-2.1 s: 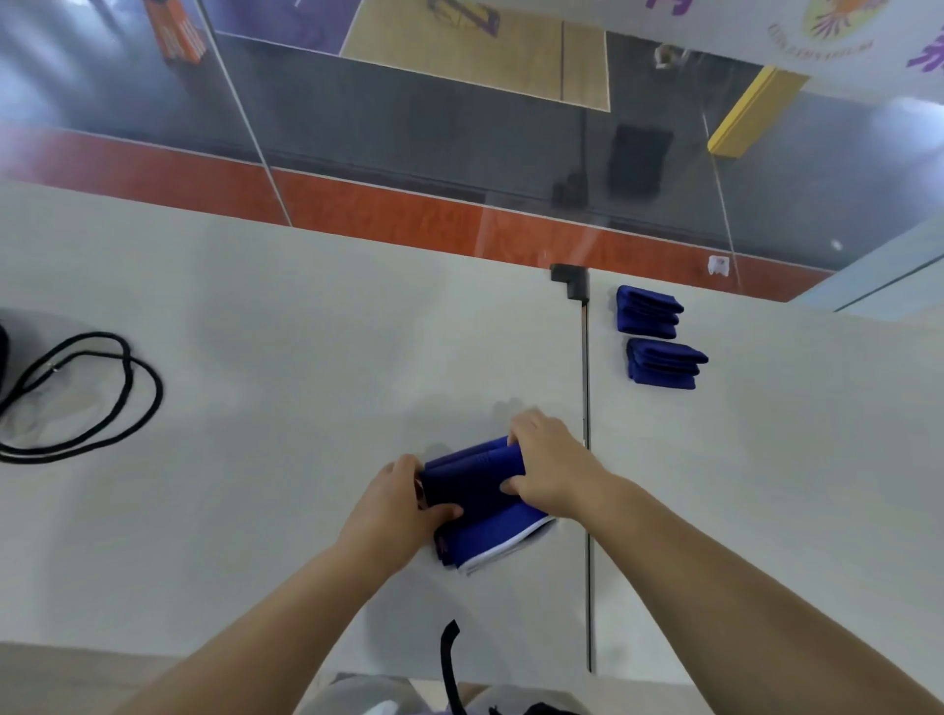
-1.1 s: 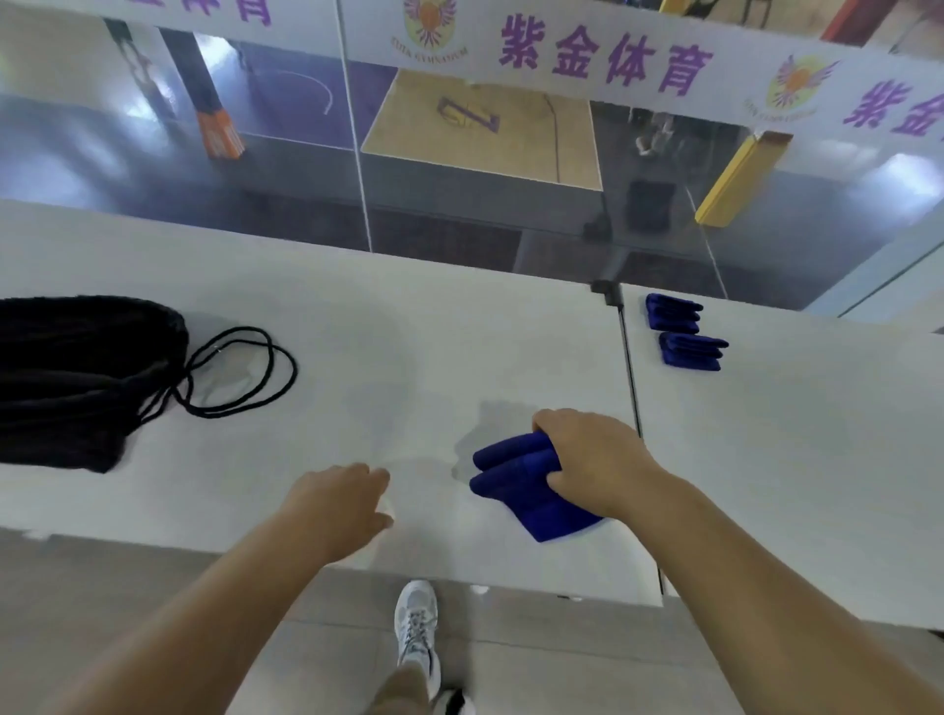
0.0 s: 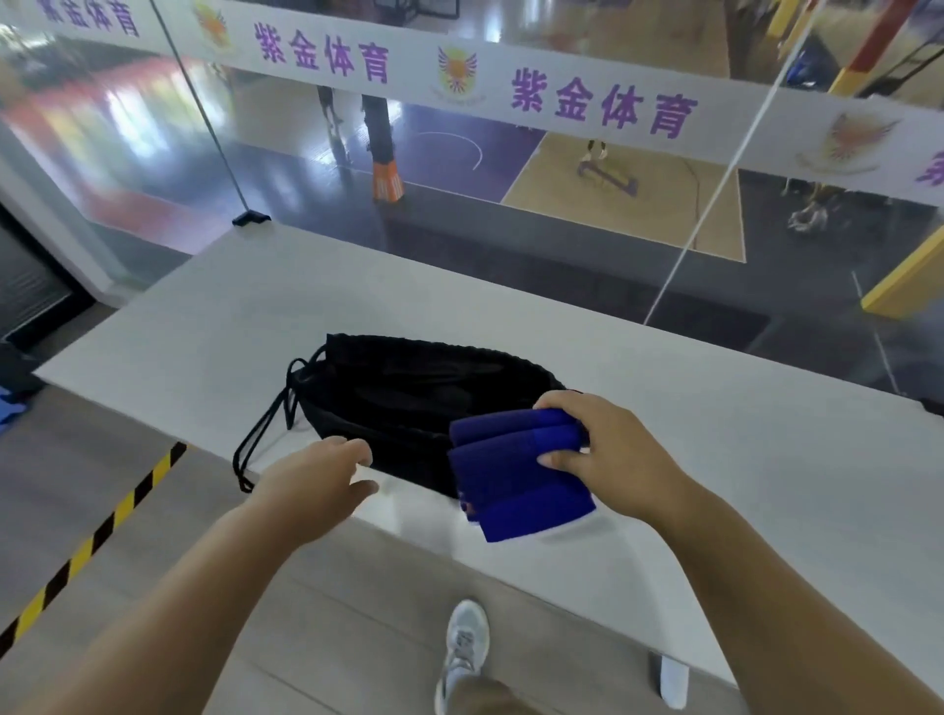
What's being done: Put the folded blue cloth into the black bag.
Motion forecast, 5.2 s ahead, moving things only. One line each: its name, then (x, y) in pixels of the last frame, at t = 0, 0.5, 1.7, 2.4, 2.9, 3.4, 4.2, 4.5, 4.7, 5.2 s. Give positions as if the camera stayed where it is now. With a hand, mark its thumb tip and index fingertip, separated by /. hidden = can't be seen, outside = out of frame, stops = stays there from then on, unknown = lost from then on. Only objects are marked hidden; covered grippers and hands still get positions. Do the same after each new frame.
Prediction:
blue cloth with white trim: (519, 473) (437, 390) (445, 393) stops
black drawstring bag: (413, 405) (413, 405) (422, 446) (425, 418) stops
left hand: (378, 473)/(372, 451) (358, 374)/(371, 347) (410, 350)/(417, 337) (715, 533)/(708, 504) (879, 511)/(860, 488) outside outside outside outside outside
right hand: (538, 453)/(528, 421) (461, 375)/(458, 368) (489, 385)/(505, 369) (871, 614)/(877, 578) outside outside outside outside outside outside

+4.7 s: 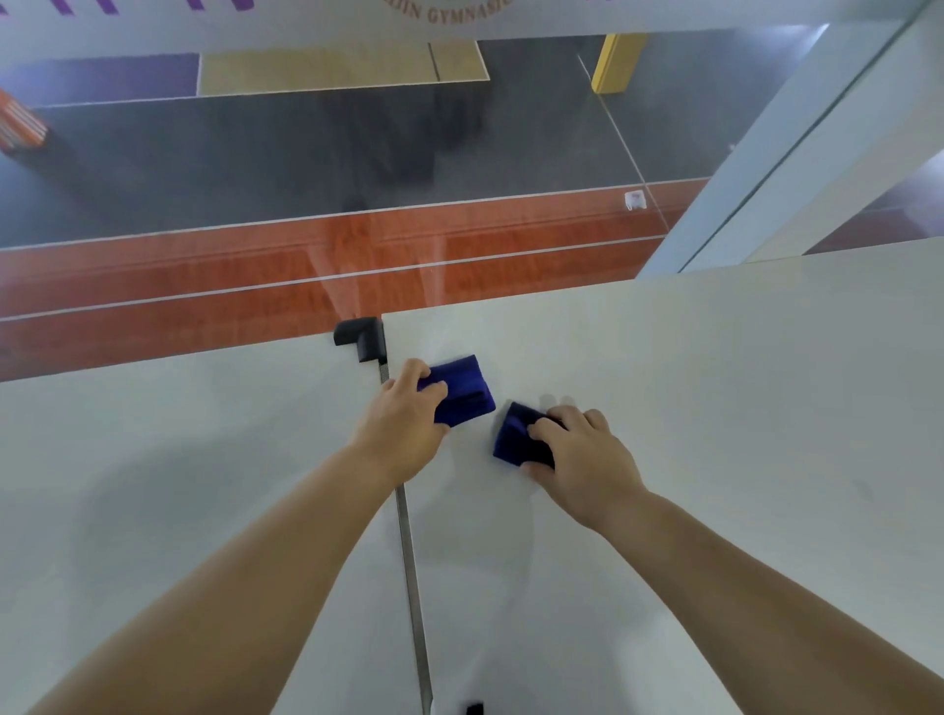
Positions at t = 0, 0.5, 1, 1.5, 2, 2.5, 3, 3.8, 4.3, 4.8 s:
small folded dark blue cloth: (457, 391) (452, 482) (445, 502) (392, 549) outside outside outside outside outside outside
small folded dark blue cloth: (525, 436) (552, 501) (553, 522) (426, 635) outside outside outside outside outside outside
left hand: (448, 418)/(441, 385) (445, 496)/(419, 446) (438, 528)/(435, 510) (364, 589)/(373, 564) outside outside outside outside outside outside
right hand: (527, 453)/(530, 427) (560, 502)/(567, 466) (559, 537)/(554, 514) (452, 626)/(445, 616) outside outside outside outside outside outside

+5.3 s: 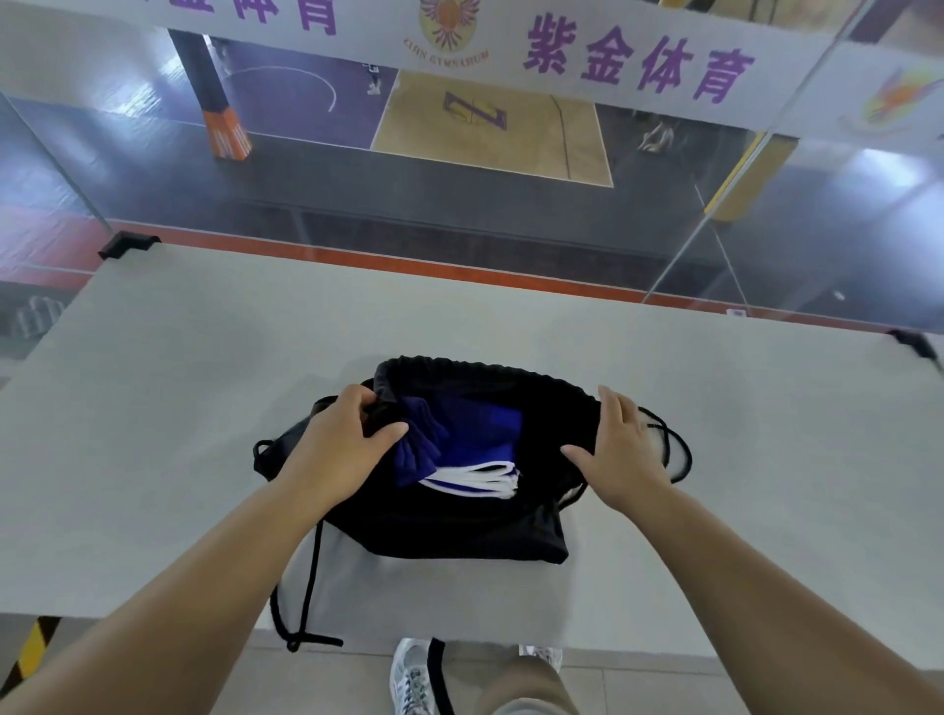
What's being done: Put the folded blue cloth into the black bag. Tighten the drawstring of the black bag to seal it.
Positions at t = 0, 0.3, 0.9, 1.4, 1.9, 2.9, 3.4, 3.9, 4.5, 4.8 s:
blue cloth with white trim: (475, 447) (475, 447) (488, 425) hidden hidden hidden hidden hidden hidden hidden
small folded dark blue cloth: (420, 417) (420, 417) (423, 374) hidden hidden hidden hidden hidden hidden hidden
small folded dark blue cloth: (411, 457) (411, 457) (396, 417) hidden hidden hidden hidden hidden hidden hidden
black drawstring bag: (457, 472) (456, 475) (447, 446) (450, 372) (468, 287) (503, 374) (521, 370) (507, 362) (497, 360) (473, 362)
left hand: (403, 416)/(380, 399) (367, 411)/(358, 423) (290, 339)/(289, 354) (224, 207)/(239, 229) (251, 19)/(261, 90) (666, 284)/(631, 147) (652, 241)/(681, 206) (623, 222)/(634, 213) (596, 221)/(595, 214) (538, 221)/(533, 212)
right hand: (565, 446)/(601, 387) (569, 438)/(583, 422) (633, 328)/(624, 334) (695, 231)/(686, 244) (731, 33)/(727, 85) (677, 181)/(688, 151) (808, 221)/(783, 223) (675, 285)/(674, 232) (722, 172)/(721, 223) (796, 193)/(793, 238)

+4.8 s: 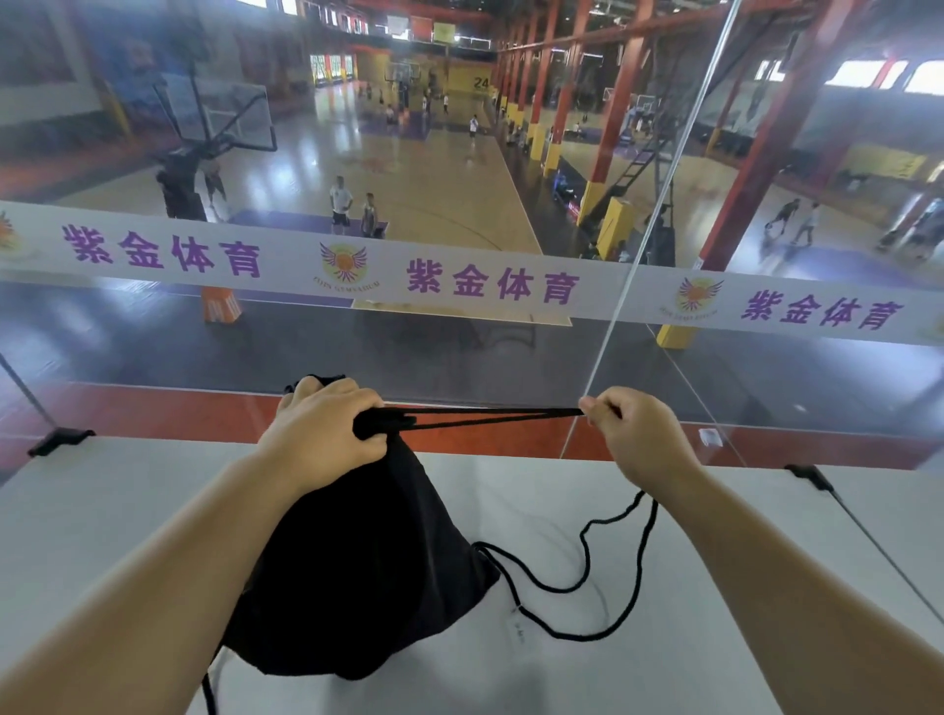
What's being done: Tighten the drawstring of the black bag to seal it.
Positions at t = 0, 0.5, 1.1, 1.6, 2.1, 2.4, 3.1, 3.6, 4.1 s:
black drawstring bag: (354, 548) (358, 557) (359, 537) (339, 581) (352, 595) (350, 600) (372, 587) (357, 596) (374, 572)
left hand: (386, 426)/(386, 417) (398, 434)/(404, 422) (315, 414)/(295, 362) (318, 410)/(327, 430) (188, 411)/(198, 431) (308, 513)/(277, 428) (256, 434)/(250, 475) (363, 449)/(353, 489) (312, 437)/(308, 479)
right hand: (585, 393)/(595, 425) (412, 475)/(426, 416) (512, 372)/(490, 354) (298, 452)/(300, 393) (407, 464)/(399, 447) (368, 481)/(369, 455) (432, 476)/(416, 453) (379, 482)/(378, 447) (425, 458)/(426, 415)

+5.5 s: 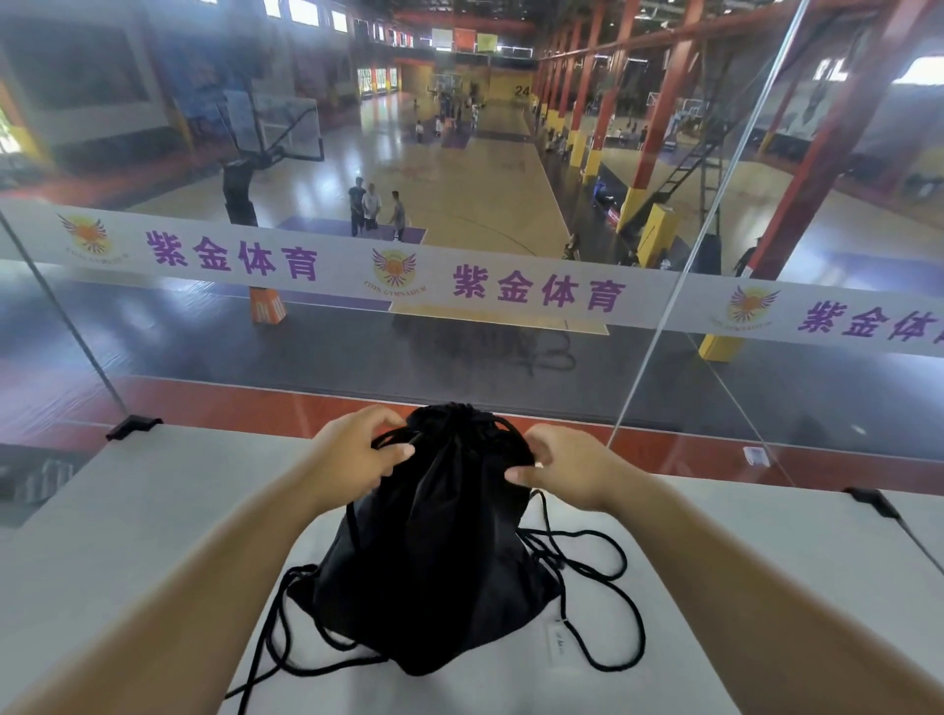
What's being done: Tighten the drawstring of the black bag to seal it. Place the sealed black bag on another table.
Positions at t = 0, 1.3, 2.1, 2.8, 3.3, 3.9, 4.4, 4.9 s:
black drawstring bag: (435, 543) (417, 554) (416, 560) outside hidden hidden hidden hidden
left hand: (410, 444)/(409, 437) (377, 426)/(383, 435) (389, 479)/(390, 474) outside unknown
right hand: (505, 473)/(521, 465) (385, 441)/(385, 410) (484, 448)/(481, 447) outside unknown

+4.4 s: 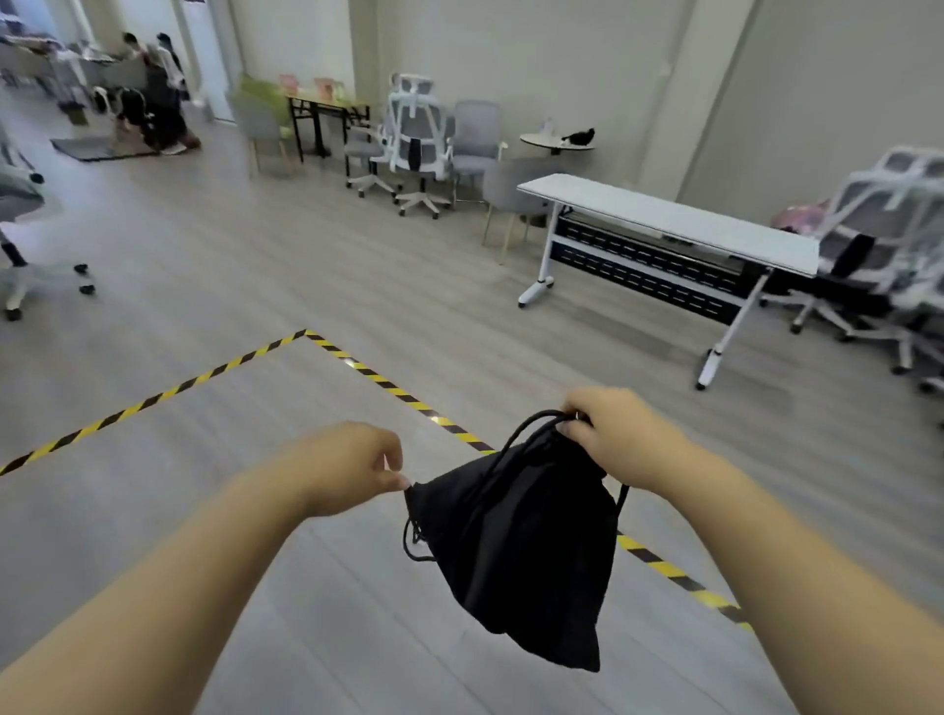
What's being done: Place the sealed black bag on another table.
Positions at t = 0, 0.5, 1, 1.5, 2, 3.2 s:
black drawstring bag: (528, 543) (608, 352) (593, 245) (613, 208) (620, 176) (637, 137)
left hand: (417, 472)/(402, 470) (521, 312)/(512, 314) (547, 228)/(541, 231) (577, 194)/(573, 197) (588, 169)/(584, 172) (612, 140)/(609, 142)
right hand: (561, 415)/(565, 425) (631, 277)/(634, 283) (635, 201)/(633, 202) (637, 167)/(635, 170) (646, 143)/(645, 145) (654, 114)/(652, 114)

